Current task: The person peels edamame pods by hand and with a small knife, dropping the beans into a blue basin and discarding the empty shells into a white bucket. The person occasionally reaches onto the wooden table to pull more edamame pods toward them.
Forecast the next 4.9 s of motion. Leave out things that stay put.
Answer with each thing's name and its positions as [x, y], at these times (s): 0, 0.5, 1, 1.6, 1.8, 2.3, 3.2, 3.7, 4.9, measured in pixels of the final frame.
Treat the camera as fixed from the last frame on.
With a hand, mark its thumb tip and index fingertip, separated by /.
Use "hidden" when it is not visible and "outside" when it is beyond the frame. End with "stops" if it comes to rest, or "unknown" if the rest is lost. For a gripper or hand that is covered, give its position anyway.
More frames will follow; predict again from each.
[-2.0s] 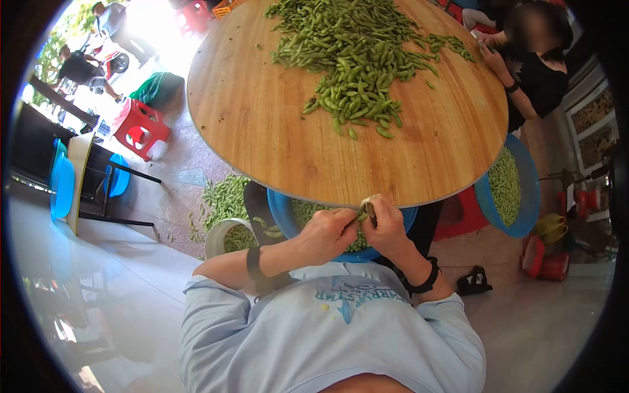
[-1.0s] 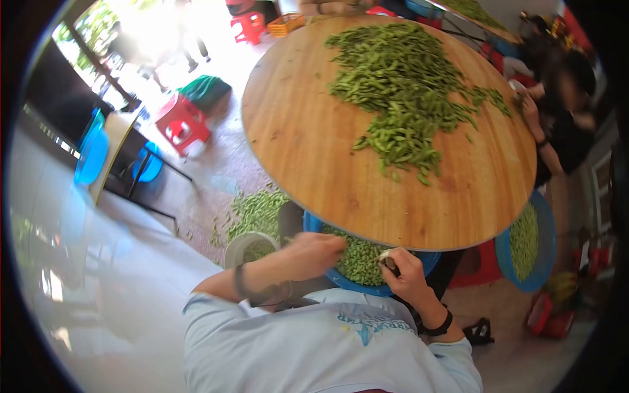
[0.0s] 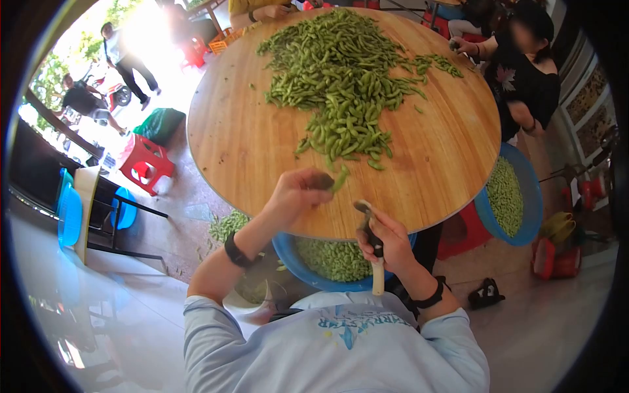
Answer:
small knife with cream handle: [377, 255] [366, 259] [373, 267] [372, 269] [373, 261] [363, 257] [357, 264] [378, 268] [372, 269]
green edamame pod: [340, 180] [347, 211] [351, 226] [355, 218] [357, 221] [349, 252] hidden hidden hidden
green edamame pod: hidden hidden hidden hidden hidden hidden hidden [322, 166] [356, 221]
left hand: [329, 196]/[330, 183] [339, 224]/[342, 212] [337, 230]/[343, 225] [345, 223]/[347, 225] [347, 232]/[349, 231] [342, 258]/[341, 260] [293, 234]/[288, 231] [320, 166]/[314, 160] [345, 222]/[349, 223]
right hand: [373, 221]/[357, 210] [360, 225]/[345, 207] [365, 231]/[347, 222] [367, 225]/[356, 222] [361, 230]/[354, 219] [358, 258]/[358, 249] [351, 265]/[349, 256] [366, 248]/[358, 231] [368, 228]/[354, 223]

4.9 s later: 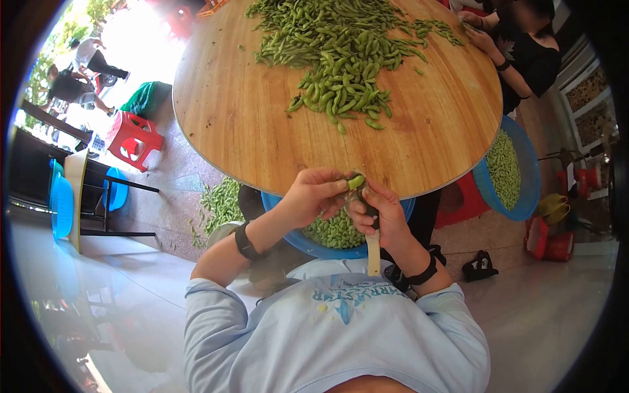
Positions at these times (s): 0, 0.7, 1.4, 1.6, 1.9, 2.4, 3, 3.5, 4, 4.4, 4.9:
small knife with cream handle: [372, 236] [371, 201] [364, 212] [376, 210] [392, 222] [379, 224] [377, 227] [381, 212] [376, 203] [386, 216] [377, 228]
green edamame pod: [341, 129] [341, 129] [341, 129] [350, 114] [354, 135] [361, 175] [359, 187] [357, 199] hidden hidden hidden
green edamame pod: hidden hidden hidden hidden hidden hidden hidden hidden hidden [346, 126] [364, 171]
left hand: [343, 184]/[347, 185] [344, 200]/[348, 192] [308, 163]/[323, 152] [335, 130]/[346, 124] [347, 146]/[353, 136] [350, 179]/[347, 164] [347, 186]/[344, 169] [344, 207]/[347, 193] [322, 124]/[338, 116] [339, 123]/[352, 114] [356, 177]/[356, 175]
right hand: [368, 190]/[353, 185] [357, 197]/[364, 177] [357, 218]/[358, 204] [365, 214]/[364, 195] [387, 191]/[378, 170] [371, 188]/[357, 169] [370, 197]/[354, 183] [365, 211]/[369, 197] [365, 207]/[363, 192] [385, 189]/[372, 175] [378, 184]/[361, 168]

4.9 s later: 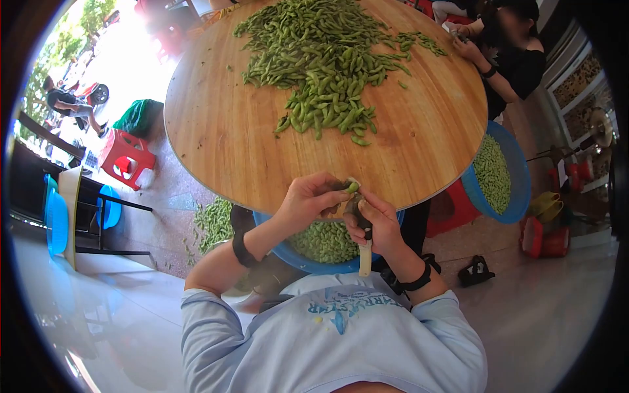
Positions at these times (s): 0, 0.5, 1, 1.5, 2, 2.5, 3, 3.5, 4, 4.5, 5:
small knife with cream handle: [366, 243] [363, 244] [368, 250] [366, 252] [369, 230] [361, 220] [362, 228] [356, 235] [377, 236] [366, 243] [369, 247]
green edamame pod: [351, 188] [350, 192] [351, 203] [347, 200] [349, 199] [343, 224] [344, 233] hidden hidden hidden hidden
green edamame pod: hidden hidden hidden hidden hidden hidden hidden hidden [337, 141] [349, 191] [348, 197]
left hand: [343, 194]/[343, 192] [342, 199]/[340, 197] [340, 201]/[338, 202] [338, 211]/[339, 201] [339, 210]/[340, 211] [337, 234]/[338, 231] [334, 248]/[343, 224] [265, 205]/[275, 193] [331, 147]/[338, 138] [341, 198]/[344, 193] [337, 200]/[346, 199]
right hand: [364, 200]/[347, 186] [363, 204]/[343, 195] [365, 207]/[346, 200] [360, 204]/[346, 202] [351, 210]/[357, 187] [352, 222]/[351, 211] [358, 232]/[357, 222] [345, 241]/[344, 231] [371, 207]/[362, 186] [362, 206]/[348, 185] [362, 210]/[347, 199]

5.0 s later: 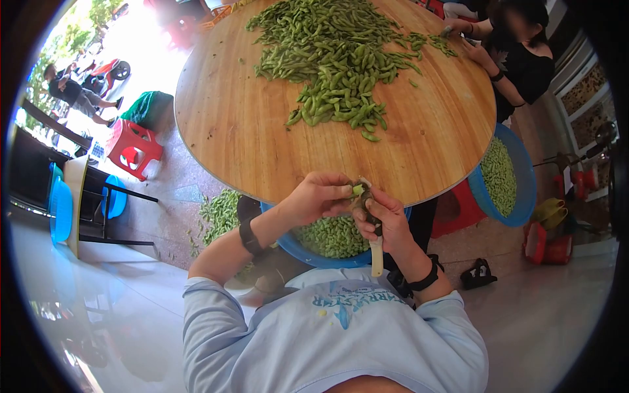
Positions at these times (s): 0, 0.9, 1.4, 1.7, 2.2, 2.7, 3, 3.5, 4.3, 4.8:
small knife with cream handle: [376, 241] [379, 209] [364, 229] [373, 224] [355, 233] [376, 237] [375, 230] [370, 234] [377, 246] [372, 248]
green edamame pod: [358, 190] [364, 205] [353, 225] [357, 224] hidden hidden hidden hidden hidden hidden
green edamame pod: hidden hidden hidden hidden hidden hidden [351, 177] [354, 185] [356, 198] [363, 193]
left hand: [346, 193]/[356, 192] [353, 220]/[352, 210] [346, 234]/[350, 227] [344, 245]/[359, 230] [275, 171]/[287, 159] [299, 129]/[303, 121] [346, 186]/[346, 175] [348, 192]/[351, 180] [344, 205]/[349, 192] [356, 202]/[355, 194]
right hand: [371, 203]/[357, 192] [368, 206]/[367, 195] [355, 231]/[356, 221] [367, 227]/[368, 215] [347, 240]/[347, 226] [364, 215]/[354, 199] [371, 190]/[359, 172] [364, 197]/[352, 179] [369, 203]/[358, 199] [371, 206]/[358, 196]

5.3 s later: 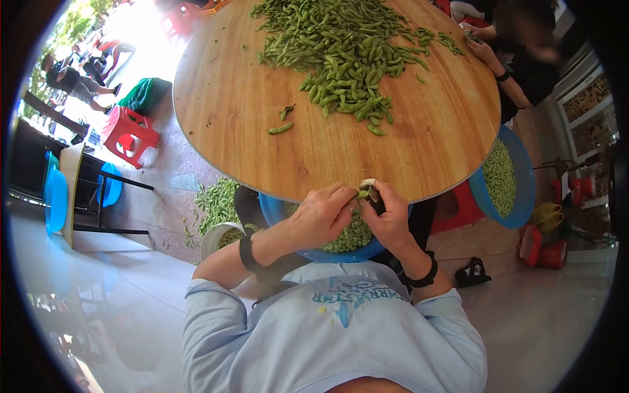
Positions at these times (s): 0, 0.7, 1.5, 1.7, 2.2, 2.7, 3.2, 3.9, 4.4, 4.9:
small knife with cream handle: [377, 202] [376, 220] [361, 220] [376, 235] [377, 237] [381, 241] [370, 243] [371, 203] [367, 230] [375, 222]
green edamame pod: [363, 195] [355, 213] [211, 156] stops
curved green edamame pod: [281, 129] [281, 129] [283, 127] [311, 133] [361, 178] [358, 192] [359, 183] [361, 203] [356, 223] [352, 222]
left hand: [352, 205]/[354, 199] [341, 221]/[347, 210] [273, 131]/[277, 122] [302, 138]/[303, 128] [348, 187]/[352, 180] [340, 191]/[352, 189] [347, 195]/[350, 181] [353, 216]/[357, 206] [351, 224]/[353, 222] [353, 240]/[356, 228]
right hand: [362, 201]/[366, 185] [366, 221]/[366, 209] [355, 227]/[353, 207] [367, 203]/[356, 190] [374, 195]/[356, 177] [374, 198]/[358, 191] [367, 196]/[356, 194] [363, 205]/[368, 186] [363, 230]/[362, 219] [371, 225]/[371, 215]

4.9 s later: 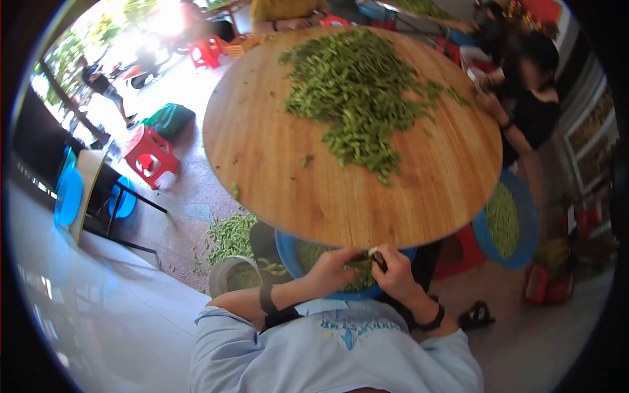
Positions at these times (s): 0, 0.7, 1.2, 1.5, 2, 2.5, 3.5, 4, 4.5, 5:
small knife with cream handle: [379, 261] [373, 261] [382, 266] [382, 268] [382, 272] [381, 278] [366, 250] [368, 262] [374, 260] [372, 257]
green edamame pod: hidden hidden [352, 202] [366, 220] [367, 227] [367, 229] [354, 249] [324, 219] [296, 191] [296, 191]
dark withered pod scrap: [307, 160] [307, 160] [307, 160] [307, 160] [307, 160] [307, 160] [307, 160] [309, 156] [297, 155] [293, 155]
left hand: [359, 276]/[363, 266] [348, 161]/[340, 157] [349, 205]/[352, 203] [360, 225]/[363, 223] [358, 231]/[359, 231] [361, 233]/[363, 225] [347, 257]/[348, 250] [300, 172]/[305, 167] [291, 164]/[298, 158] [289, 160]/[291, 153]
right hand: [376, 264]/[377, 255] [364, 265]/[365, 250] [380, 231]/[367, 217] [380, 233]/[367, 216] [379, 237]/[366, 224] [380, 235]/[371, 232] [363, 252]/[363, 238] [365, 266]/[366, 255] [364, 262]/[365, 252] [361, 260]/[361, 250]

